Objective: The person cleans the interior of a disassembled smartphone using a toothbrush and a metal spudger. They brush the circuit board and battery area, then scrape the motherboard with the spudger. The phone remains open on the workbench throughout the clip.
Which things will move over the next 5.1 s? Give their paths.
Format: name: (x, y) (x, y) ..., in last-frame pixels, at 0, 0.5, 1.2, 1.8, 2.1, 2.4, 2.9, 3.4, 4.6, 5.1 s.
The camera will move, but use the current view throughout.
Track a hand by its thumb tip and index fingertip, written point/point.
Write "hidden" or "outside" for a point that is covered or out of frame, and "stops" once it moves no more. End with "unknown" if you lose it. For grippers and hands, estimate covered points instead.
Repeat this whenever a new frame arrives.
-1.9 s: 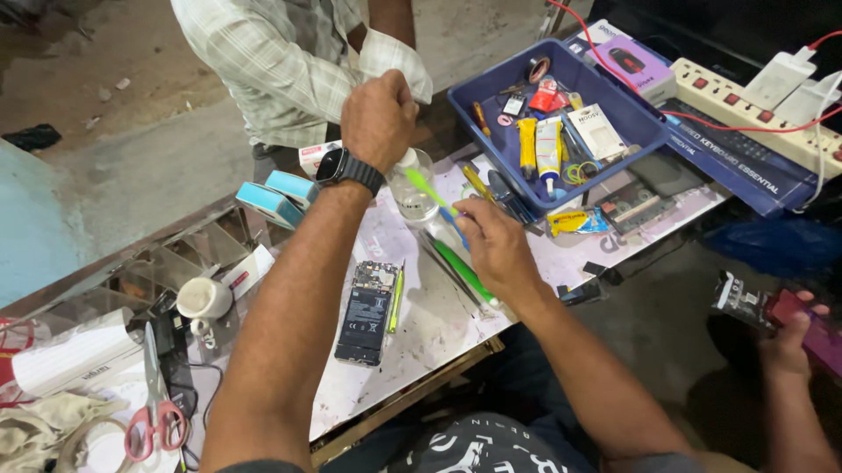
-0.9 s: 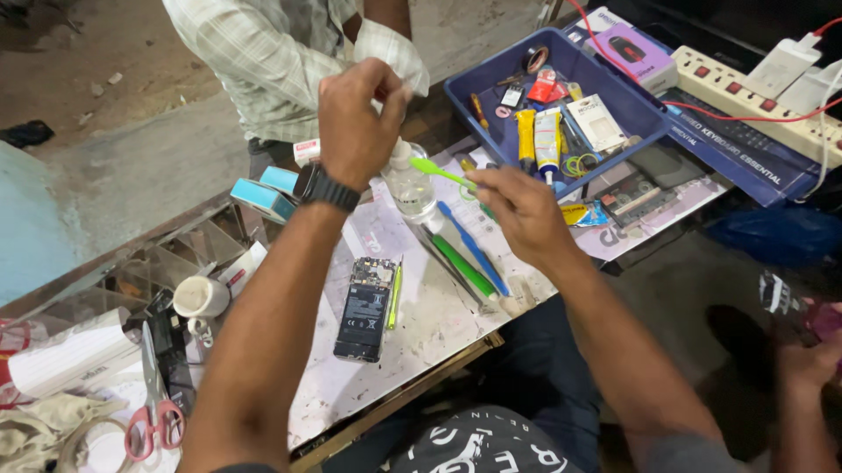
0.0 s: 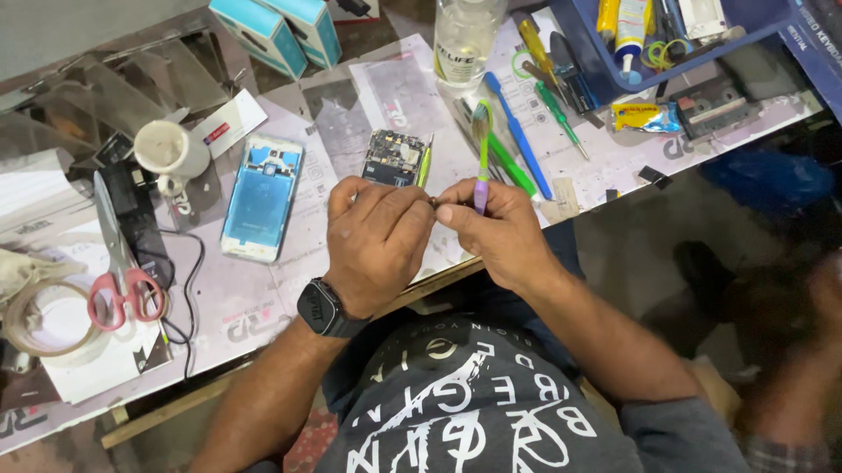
green and purple toothbrush: (483, 164) (461, 172) (455, 217) (455, 214) (464, 208) (458, 208) (466, 209) (462, 210) (449, 153) (459, 155)
tiny phone component: (433, 201) (426, 221) (399, 212) (404, 215) (410, 214) (408, 213) (409, 213) (409, 214) hidden hidden
left hand: (431, 212)/(427, 204) (422, 231)/(424, 208) (399, 218)/(407, 210) (404, 220)/(411, 214) (404, 219)/(411, 212) (405, 218)/(413, 211) (405, 219)/(413, 212) (405, 220)/(413, 213) (378, 217)/(382, 203) (382, 225)/(384, 201)
right hand: (446, 212)/(442, 208) (433, 221)/(434, 223) (480, 232)/(463, 201) (486, 226)/(467, 199) (492, 222)/(470, 198) (489, 221)/(469, 197) (491, 221)/(472, 199) (489, 224)/(473, 199) (484, 169)/(454, 143) (498, 174)/(464, 140)

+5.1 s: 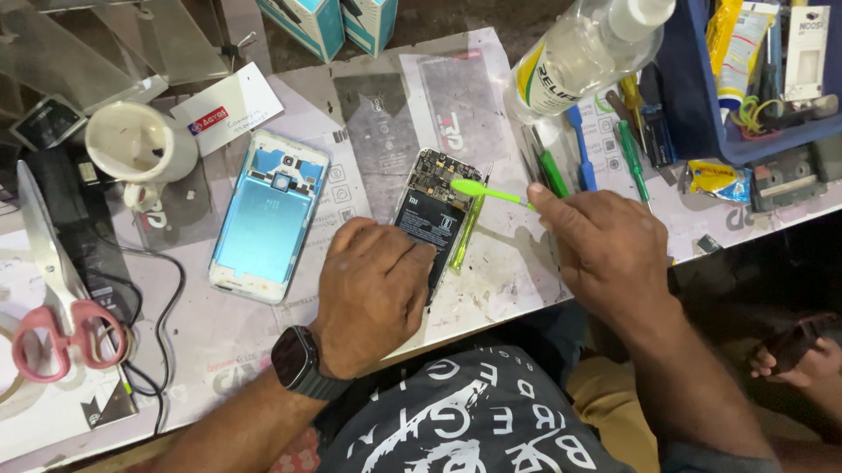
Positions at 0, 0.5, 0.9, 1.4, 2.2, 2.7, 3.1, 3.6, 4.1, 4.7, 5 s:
green and purple toothbrush: (521, 201) (526, 211) (521, 190) (530, 180) (431, 214) (474, 223) (487, 240) (479, 247) (456, 258) (440, 255) (442, 258)
opened smartphone with exposed board and battery: (432, 221) (430, 220) (431, 219) (434, 221) (407, 244) (386, 283) stops
slim yellow-green screwdriver: (468, 226) (468, 226) (468, 226) (468, 226) (462, 231) (479, 237) (528, 213) stops
left hand: (420, 274)/(429, 250) (423, 274)/(430, 246) (422, 276)/(429, 246) (424, 274)/(428, 246) (415, 296)/(422, 267) (386, 330)/(393, 310) (375, 330)/(387, 307) (375, 328)/(383, 304) (375, 325)/(383, 302) stops
right hand: (560, 229)/(535, 191) (559, 240)/(535, 198) (553, 213)/(531, 174) (545, 200)/(538, 164) (459, 233)/(445, 199) (495, 240)/(482, 209) (507, 249)/(495, 223) (498, 264)/(485, 239) (482, 266)/(458, 252) (474, 265)/(455, 247) (479, 260)/(458, 245)

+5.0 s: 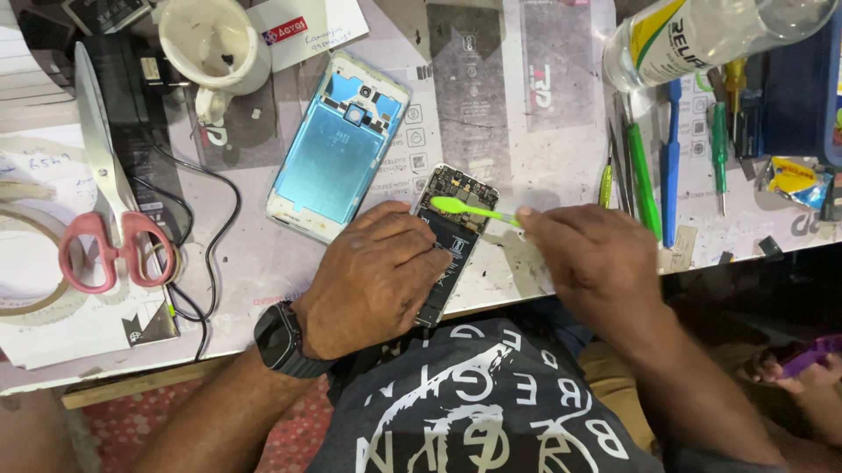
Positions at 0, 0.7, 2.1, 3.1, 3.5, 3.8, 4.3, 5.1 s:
green and purple toothbrush: (508, 219) (505, 215) (525, 209) (608, 198) (502, 213) (544, 195) (506, 201) (528, 197)
right hand: (546, 226)/(530, 208) (541, 228)/(527, 211) (546, 226)/(532, 211) (614, 227)/(625, 201) (538, 238)/(523, 218) (560, 216)/(547, 201) (536, 223)/(521, 207) (563, 220)/(552, 198)

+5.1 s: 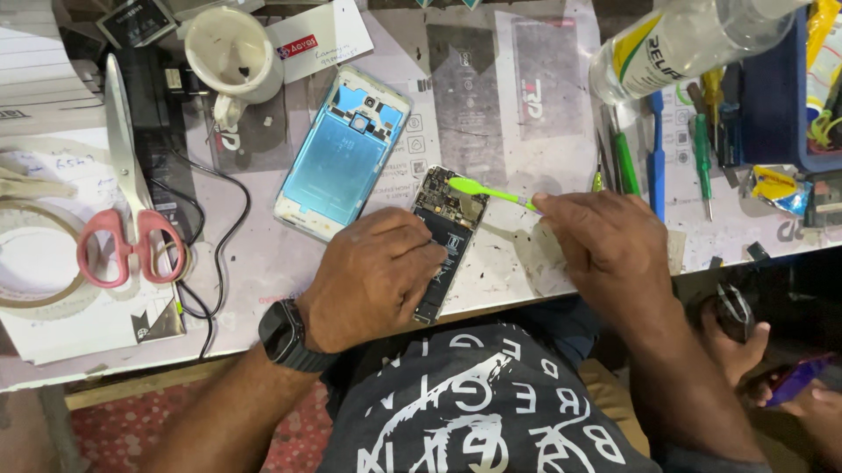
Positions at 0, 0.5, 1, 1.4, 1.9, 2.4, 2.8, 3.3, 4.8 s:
green and purple toothbrush: (522, 201) (505, 207) (500, 211) (507, 201) (503, 200) (521, 195) (491, 212) (494, 202) (518, 228)
right hand: (556, 223)/(545, 201) (545, 231)/(525, 205) (536, 228)/(522, 211) (532, 217)/(517, 207) (529, 219)/(514, 207) (547, 219)/(533, 201) (527, 221)/(512, 213) (521, 226)/(505, 204) (545, 238)/(533, 222)

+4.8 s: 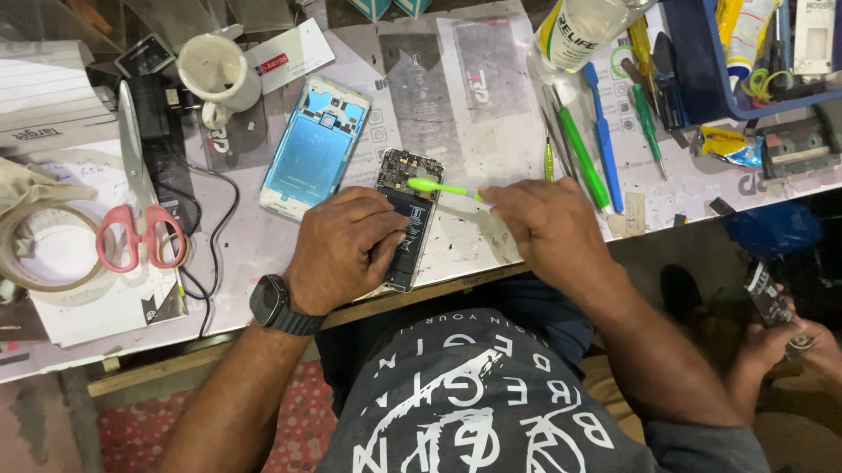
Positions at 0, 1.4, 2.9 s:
green and purple toothbrush: (474, 194) (447, 183) (525, 101)
left hand: (399, 237)/(401, 223) (398, 236)/(400, 223) (381, 212)/(369, 181)
right hand: (507, 207)/(492, 192) (471, 209)/(460, 190) (461, 199)/(461, 165)

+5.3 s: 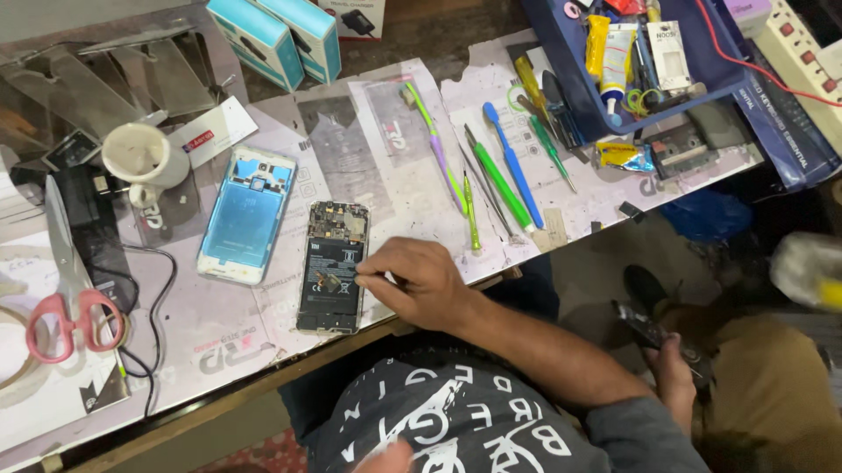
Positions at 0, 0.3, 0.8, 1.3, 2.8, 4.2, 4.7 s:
opened smartphone with exposed board and battery: (333, 267) (333, 267) (347, 258) (353, 257) (359, 252) (357, 260) (356, 260)
thin dark metal spudger: (489, 197) (489, 197) (486, 179) (485, 169) (429, 247) (409, 244) (400, 237)
left hand: outside/(387, 468) (387, 391)/(331, 327) (369, 298)/(321, 233) (372, 304)/(328, 237) (388, 280)/(354, 203) (385, 274)/(350, 198) (383, 275)/(349, 198)
right hand: (363, 281)/(366, 268) (492, 214)/(499, 198) (492, 197)/(495, 184) (495, 184)/(494, 167) (427, 259)/(426, 238) (434, 258)/(409, 232) (428, 254)/(406, 233)

